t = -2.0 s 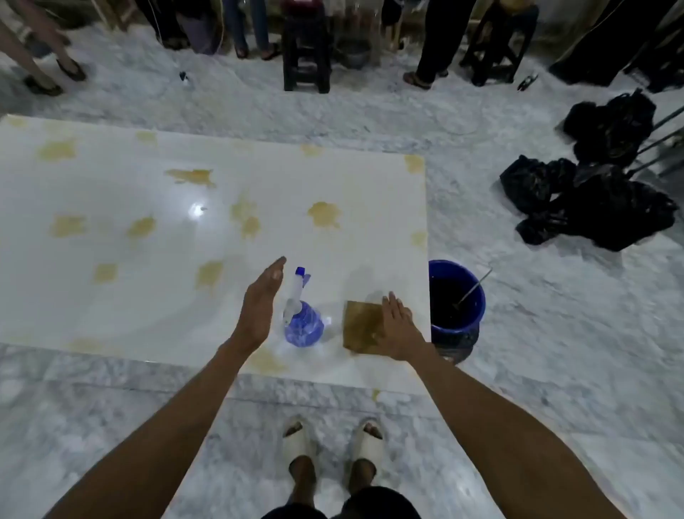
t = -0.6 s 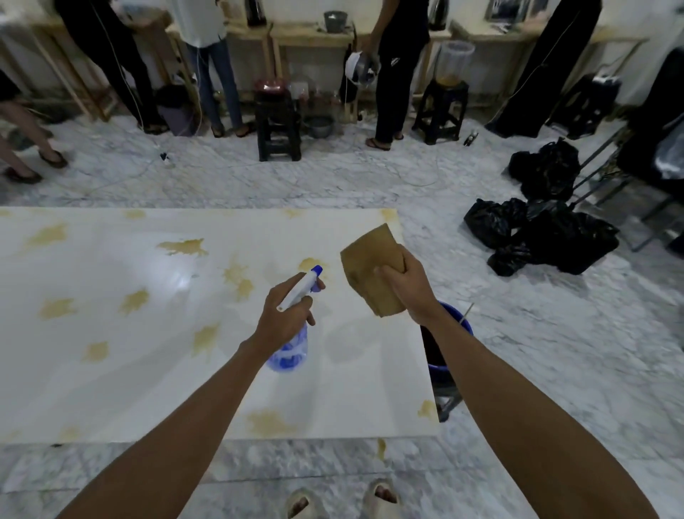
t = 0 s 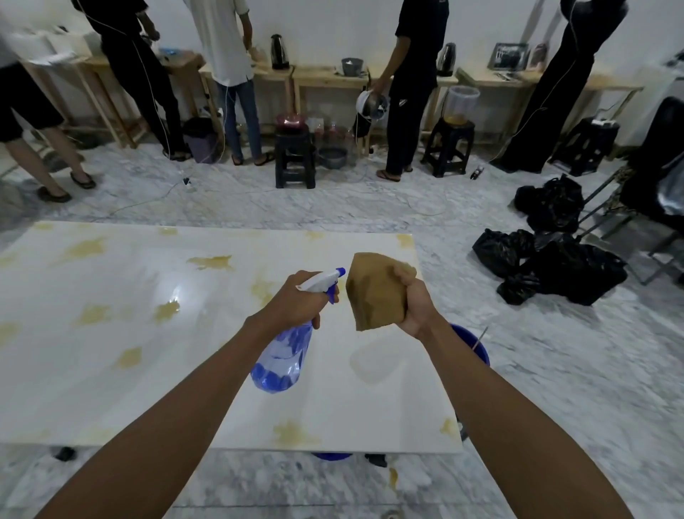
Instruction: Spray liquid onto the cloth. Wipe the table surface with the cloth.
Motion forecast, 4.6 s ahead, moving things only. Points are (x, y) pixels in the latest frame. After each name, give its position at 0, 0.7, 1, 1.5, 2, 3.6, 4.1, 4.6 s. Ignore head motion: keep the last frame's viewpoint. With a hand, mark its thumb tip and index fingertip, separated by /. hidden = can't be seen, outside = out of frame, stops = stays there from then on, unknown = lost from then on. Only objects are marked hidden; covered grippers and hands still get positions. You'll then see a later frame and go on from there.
blue spray bottle: (289, 342) (289, 317) (306, 289) (316, 264) (301, 266) hidden (200, 377) (200, 307)
brown cloth: (377, 290) (372, 269) (374, 250) (378, 258) (360, 254) (320, 320) (310, 306) (283, 251)
left hand: (324, 293)/(333, 300) (334, 270)/(330, 286) (342, 258)/(338, 265) (340, 229)/(340, 242) (314, 241)/(319, 244) unknown
right hand: (394, 267)/(377, 274) (391, 251)/(370, 255) (385, 233)/(372, 239) (382, 244)/(377, 248) (341, 259)/(344, 255) (300, 332)/(302, 316) (329, 291)/(309, 293) (302, 232)/(280, 239)

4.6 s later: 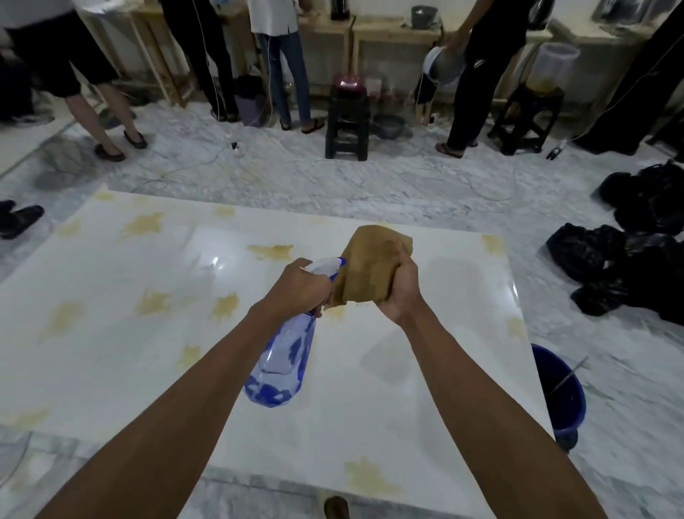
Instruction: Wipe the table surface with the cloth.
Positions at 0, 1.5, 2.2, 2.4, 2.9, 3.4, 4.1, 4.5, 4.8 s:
blue spray bottle: (286, 347) (240, 302) (155, 421) (149, 406) (177, 283) (179, 278) (121, 350) (72, 391) (67, 378)
brown cloth: (372, 264) (335, 270) (282, 405) (271, 388) (293, 225) (281, 245) (230, 330) (213, 316) (206, 289)
left hand: (330, 277)/(324, 296) (262, 261)/(268, 269) (197, 365)/(204, 371) (196, 342)/(202, 352) (204, 240)/(214, 248) (199, 245)/(210, 249) (156, 306)/(167, 308) (123, 331)/(137, 337) (119, 318)/(117, 332)
right hand: (400, 244)/(368, 248) (313, 280)/(318, 263) (246, 412)/(263, 388) (280, 355)/(273, 367) (286, 217)/(289, 237) (257, 251)/(265, 236) (200, 341)/(212, 318) (240, 301)/(219, 300) (230, 272)/(210, 273)

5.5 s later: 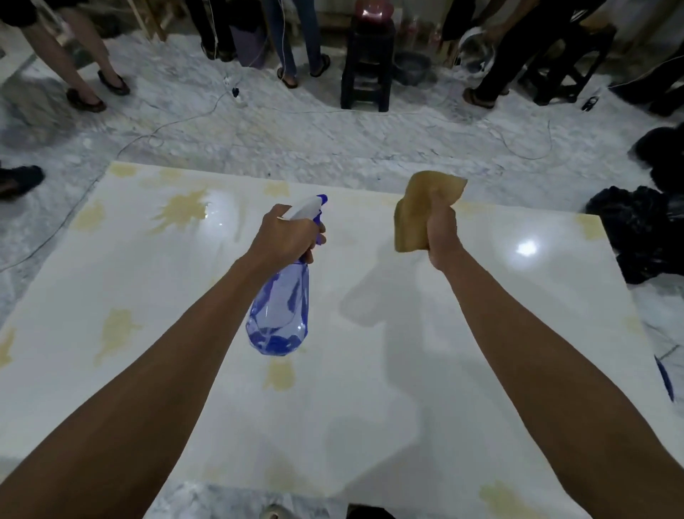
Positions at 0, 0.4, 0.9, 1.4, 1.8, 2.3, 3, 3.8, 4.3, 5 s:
blue spray bottle: (283, 292) (263, 302) (180, 421) (147, 389) (192, 289) (144, 376) outside (74, 297) (103, 275) (18, 394)
brown cloth: (423, 209) (374, 252) (291, 354) (293, 331) (318, 218) (275, 305) (167, 360) (186, 227) (226, 205) (209, 343)
left hand: (312, 230)/(318, 235) (282, 244)/(290, 254) (220, 347)/(225, 359) (186, 315)/(197, 325) (213, 242)/(227, 248) (176, 321)/(186, 321) (21, 423)/(37, 433) (111, 229)/(122, 240) (131, 219)/(147, 228) (58, 334)/(77, 335)
right hand: (432, 189)/(411, 201) (345, 262)/(363, 243) (264, 379)/(269, 347) (294, 307)/(290, 317) (297, 231)/(308, 214) (253, 334)/(256, 304) (196, 355)/(179, 338) (206, 207)/(188, 214) (213, 203)/(221, 212) (176, 375)/(190, 341)

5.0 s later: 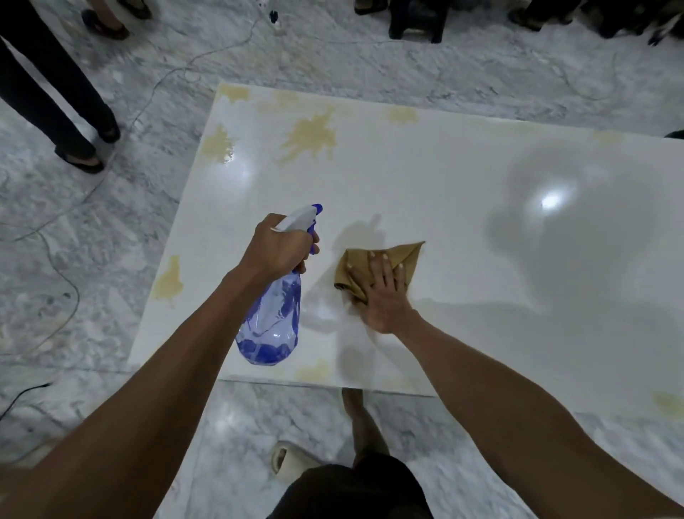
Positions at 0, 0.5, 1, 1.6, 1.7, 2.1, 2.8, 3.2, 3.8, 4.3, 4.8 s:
blue spray bottle: (274, 303) (189, 396) (136, 310) (185, 205) (193, 194) (208, 179) (181, 236) (154, 311) (48, 384) outside (110, 206)
brown cloth: (377, 269) (317, 286) (248, 184) (272, 156) (303, 147) (323, 126) (291, 185) (281, 252) (221, 300) (156, 221) (289, 119)
left hand: (302, 245)/(313, 248) (235, 302)/(245, 318) (179, 210)/(184, 236) (223, 132)/(224, 153) (226, 130)/(231, 142) (235, 130)/(241, 136) (210, 177)/(218, 186) (188, 250)/(200, 250) (102, 299)/(115, 310) (33, 238)/(58, 252) (150, 125)/(156, 149)
right hand: (350, 299)/(353, 268) (352, 259)/(321, 258) (274, 153)/(248, 157) (287, 124)/(273, 138) (307, 118)/(304, 137) (294, 125)/(312, 115) (262, 197)/(268, 183) (252, 271)/(257, 248) (243, 274)/(228, 277) (199, 189)/(162, 194) (277, 114)/(277, 138)

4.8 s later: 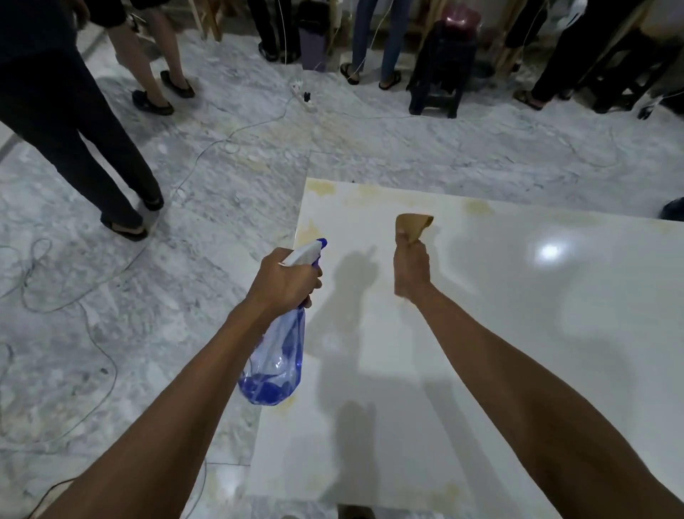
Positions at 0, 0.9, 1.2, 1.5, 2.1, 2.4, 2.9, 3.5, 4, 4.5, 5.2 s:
blue spray bottle: (277, 341) (280, 379) (247, 467) outside (154, 414) (181, 335) (223, 221) (226, 250) (219, 349) (178, 456) outside
brown cloth: (411, 233) (366, 330) (360, 416) (321, 403) (293, 272) (284, 257) (338, 167) (322, 200) (310, 260) (305, 331) (279, 478)
left hand: (316, 259)/(316, 279) (306, 318)/(313, 326) (295, 389)/(300, 397) (255, 427)/(259, 442) (215, 321)/(220, 339) (232, 246)/(227, 269) (258, 179)/(260, 185) (259, 206)/(261, 218) (245, 299)/(256, 303) (209, 391)/(223, 390) outside
right hand: (403, 231)/(394, 248) (343, 358)/(342, 328) (328, 427)/(332, 410) (371, 387)/(336, 375) (334, 251)/(299, 250) (312, 233)/(290, 241) (315, 160)/(331, 157) (297, 210)/(303, 195) (281, 276)/(288, 255) (270, 350)/(282, 322) (239, 508)/(253, 462)

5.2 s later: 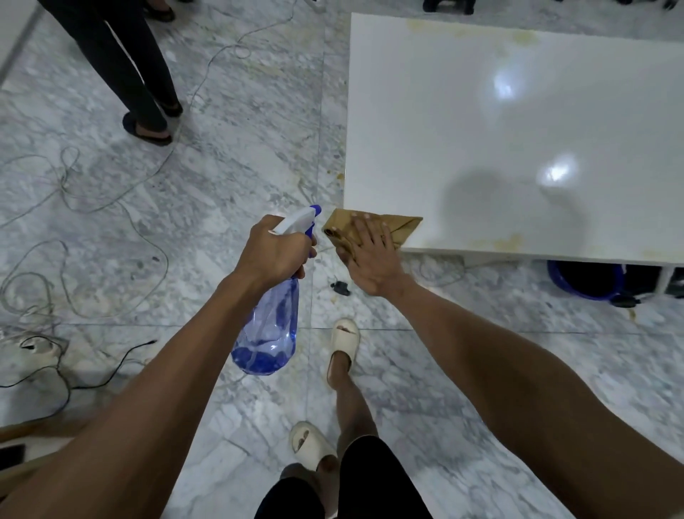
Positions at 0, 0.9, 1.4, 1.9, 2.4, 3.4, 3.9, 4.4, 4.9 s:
blue spray bottle: (271, 309) (272, 84) (274, 24) outside (272, 42) (280, 94) (280, 132) (267, 210) (242, 273)
brown cloth: (370, 230) (373, 37) outside outside (360, 18) (366, 39) (364, 71) (362, 130) (360, 195)
left hand: (297, 248)/(310, 250) outside/(321, 20) outside outside (301, 0)/(298, 17) (303, 57)/(309, 67) (304, 83)/(305, 99) (286, 158)/(296, 161) (272, 218)/(278, 219)
right hand: (341, 247)/(343, 229) outside/(379, 23) outside outside (331, 31)/(357, 22) (347, 33)/(373, 17) (346, 65)/(369, 45) (345, 124)/(367, 100) (342, 190)/(364, 162)

